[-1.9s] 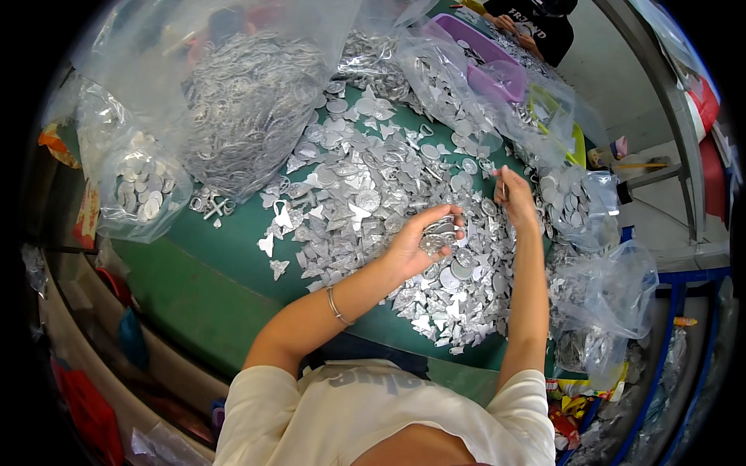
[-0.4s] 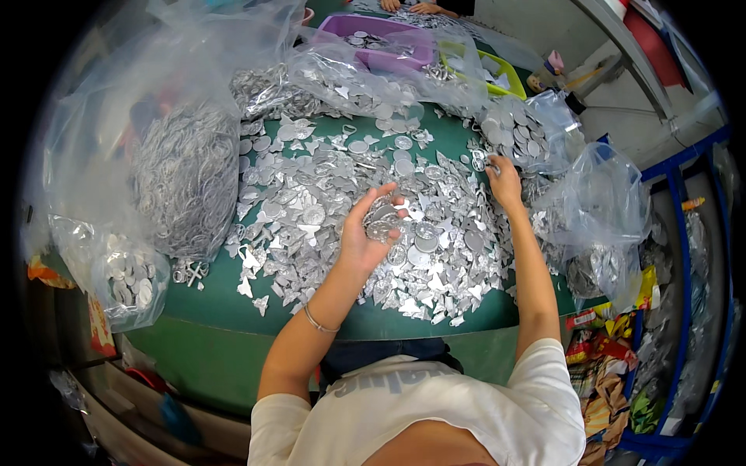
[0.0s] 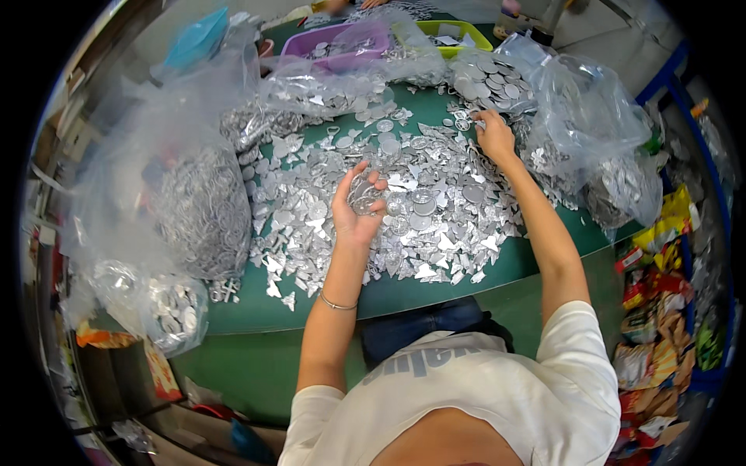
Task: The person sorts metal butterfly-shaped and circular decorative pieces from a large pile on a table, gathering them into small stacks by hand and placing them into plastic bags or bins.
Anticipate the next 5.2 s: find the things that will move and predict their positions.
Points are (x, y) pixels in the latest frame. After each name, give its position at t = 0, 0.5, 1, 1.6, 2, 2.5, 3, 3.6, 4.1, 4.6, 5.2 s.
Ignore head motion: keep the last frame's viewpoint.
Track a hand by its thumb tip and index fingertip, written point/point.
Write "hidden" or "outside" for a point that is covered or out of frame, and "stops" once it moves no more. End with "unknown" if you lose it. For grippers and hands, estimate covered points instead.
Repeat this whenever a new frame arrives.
bunch of openwork metal pendants: (362, 195) (348, 183) (357, 213) (372, 172) (367, 180) (367, 182) (370, 182) (375, 179) (392, 192) (397, 189) (402, 184)
small stack of round metal medallions: hidden hidden (479, 180) (481, 173) (419, 196) (434, 189) (423, 210) (469, 174) (468, 183) (467, 177) (443, 177)
left hand: (349, 172)/(363, 164) (324, 160)/(348, 152) (342, 189)/(361, 178) (355, 152)/(369, 143) (349, 160)/(363, 153) (348, 164)/(363, 156) (351, 164)/(366, 156) (355, 163)/(371, 155) (378, 169)/(398, 165) (382, 167)/(402, 163) (400, 166)/(413, 164)
right hand: (473, 134)/(476, 125) (480, 183)/(479, 176) (485, 172)/(477, 171) (468, 176)/(468, 167) (417, 203)/(425, 184) (438, 194)/(427, 186) (427, 234)/(424, 221) (467, 153)/(457, 150) (464, 154)/(464, 167) (469, 148)/(463, 155) (449, 146)/(435, 151)

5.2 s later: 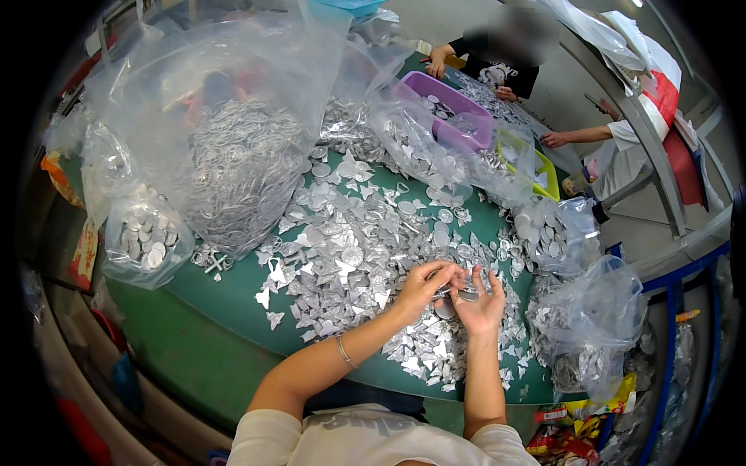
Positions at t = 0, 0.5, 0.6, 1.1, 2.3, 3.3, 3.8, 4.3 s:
bunch of openwork metal pendants: (441, 283) (447, 295) (449, 298) (448, 295) (439, 258) (418, 259) (403, 256) (400, 256)
small stack of round metal medallions: (469, 292) (474, 293) (474, 291) (471, 288) (460, 254) hidden hidden hidden
left hand: (450, 269)/(459, 272) (461, 301)/(462, 290) (461, 306)/(461, 292) (459, 303)/(464, 282) (453, 257)/(459, 254) (433, 249)/(438, 243) (408, 243)/(412, 235) (406, 242)/(411, 235)
right hand: (490, 272)/(477, 268) (499, 283)/(485, 272) (502, 283)/(485, 271) (497, 286)/(483, 266) (446, 267)/(438, 241) (478, 252)/(473, 244) (434, 238)/(446, 230) (432, 222)/(442, 218)

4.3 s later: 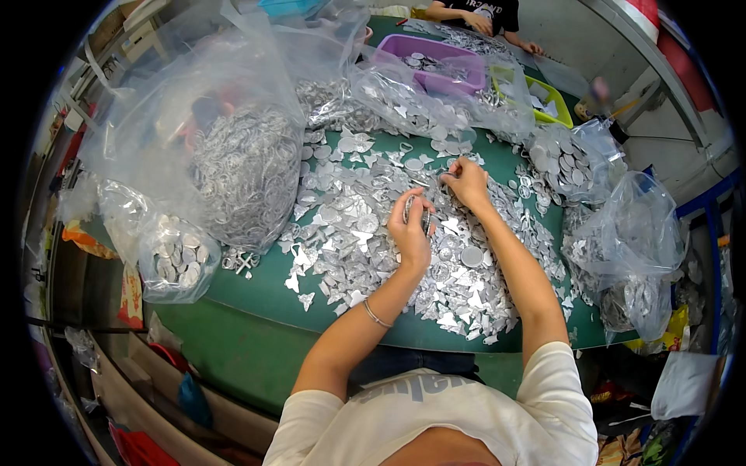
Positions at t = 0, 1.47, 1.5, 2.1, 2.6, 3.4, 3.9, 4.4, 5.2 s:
bunch of openwork metal pendants: (416, 213) (419, 213) (420, 212) (421, 211) (418, 210) (430, 230) (437, 213) (447, 225) (437, 226)
handful of oval metal medallions: (449, 175) (443, 147) (443, 146) (449, 156) (467, 194) (422, 177) hidden hidden hidden
round openwork metal pendant: hidden hidden hidden hidden hidden hidden (487, 207) (461, 220) hidden
left hand: (418, 198)/(422, 190) (424, 200)/(426, 192) (425, 201)/(427, 192) (426, 200)/(430, 192) (422, 195)/(427, 189) (437, 215)/(439, 205) (426, 189)/(443, 186) (442, 197)/(458, 197) (443, 208)/(451, 198)
right hand: (446, 174)/(456, 167) (436, 148)/(451, 142) (435, 148)/(450, 142) (444, 141)/(437, 137) (461, 160)/(457, 167) (414, 165)/(417, 165) (498, 206)/(494, 212) (469, 225)/(471, 218) (532, 222)/(531, 219)

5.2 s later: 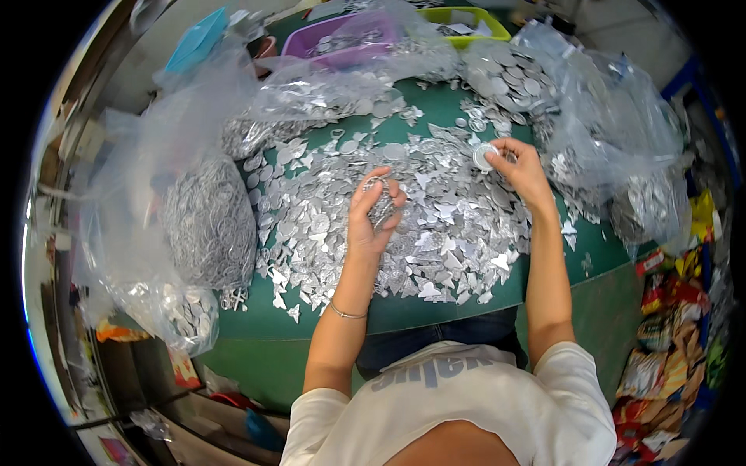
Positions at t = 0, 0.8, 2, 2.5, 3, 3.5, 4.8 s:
bunch of openwork metal pendants: (379, 203) (436, 190) (442, 205) (449, 216) (458, 217) (475, 231) (452, 210)
small stack of plain metal discs: (485, 156) (509, 178) (514, 178) (517, 198) (508, 197) (497, 208) (472, 196)
left hand: (376, 183)/(385, 168) (437, 165)/(439, 156) (442, 182)/(446, 169) (449, 195)/(454, 182) (477, 216)/(479, 200) (483, 223)/(490, 208) (465, 203)/(464, 188)
right hand: (486, 156)/(487, 152) (499, 187)/(498, 174) (523, 144)/(518, 156) (527, 147)/(534, 181) (524, 159)/(517, 173) (506, 167)/(493, 179) (487, 186)/(469, 177)

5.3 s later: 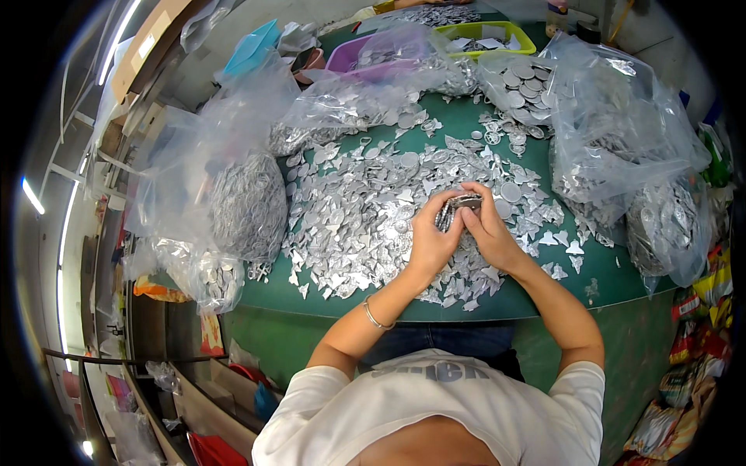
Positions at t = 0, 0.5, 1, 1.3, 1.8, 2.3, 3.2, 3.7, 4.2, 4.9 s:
bunch of openwork metal pendants: (445, 216) (431, 223) (264, 301) (231, 276) (268, 258) (217, 189) hidden hidden hidden hidden
small stack of plain metal discs: (467, 202) (455, 209) (250, 285) (226, 271) hidden hidden hidden hidden hidden hidden
left hand: (463, 210)/(457, 193) (446, 220)/(447, 211) (252, 288)/(255, 288) (222, 269)/(221, 271) (250, 244)/(259, 237) (197, 178)/(202, 172) (131, 130)/(123, 118) (375, 165)/(367, 148) (378, 164)/(378, 148) (382, 157)/(384, 143)
right hand: (465, 210)/(463, 188) (466, 211)/(460, 194) (471, 206)/(464, 203) (477, 193)/(470, 193) (460, 199)/(455, 199) (495, 173)/(490, 172) outside outside/(372, 445) (421, 158)/(424, 149) (461, 156)/(455, 155)

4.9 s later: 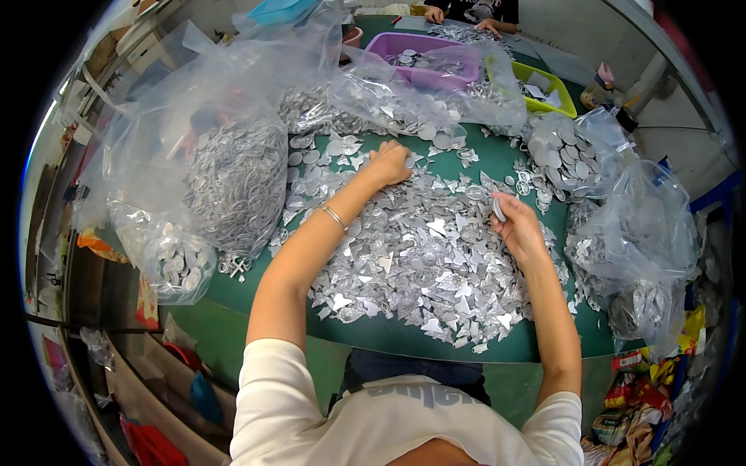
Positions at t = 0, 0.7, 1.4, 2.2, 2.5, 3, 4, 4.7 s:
stack of large metal discs: (499, 210) (513, 228) (526, 247) (522, 264) (525, 262) (510, 258) (497, 275) (485, 261)
stack of small metal discs: hidden hidden hidden hidden (535, 251) (532, 247) (523, 263) (515, 262)
left hand: (404, 168)/(409, 153) (496, 221)/(505, 209) (496, 217)/(505, 193) (472, 251)/(485, 234) (493, 278)/(505, 255) (497, 270)/(496, 241) (496, 249)/(511, 254) (495, 268)/(496, 232)
right hand: (500, 200)/(492, 195) (520, 207)/(509, 206) (528, 251)/(530, 237) (519, 270)/(515, 246) (522, 269)/(527, 254) (516, 254)/(516, 248) (502, 273)/(502, 264) (493, 271)/(495, 250)

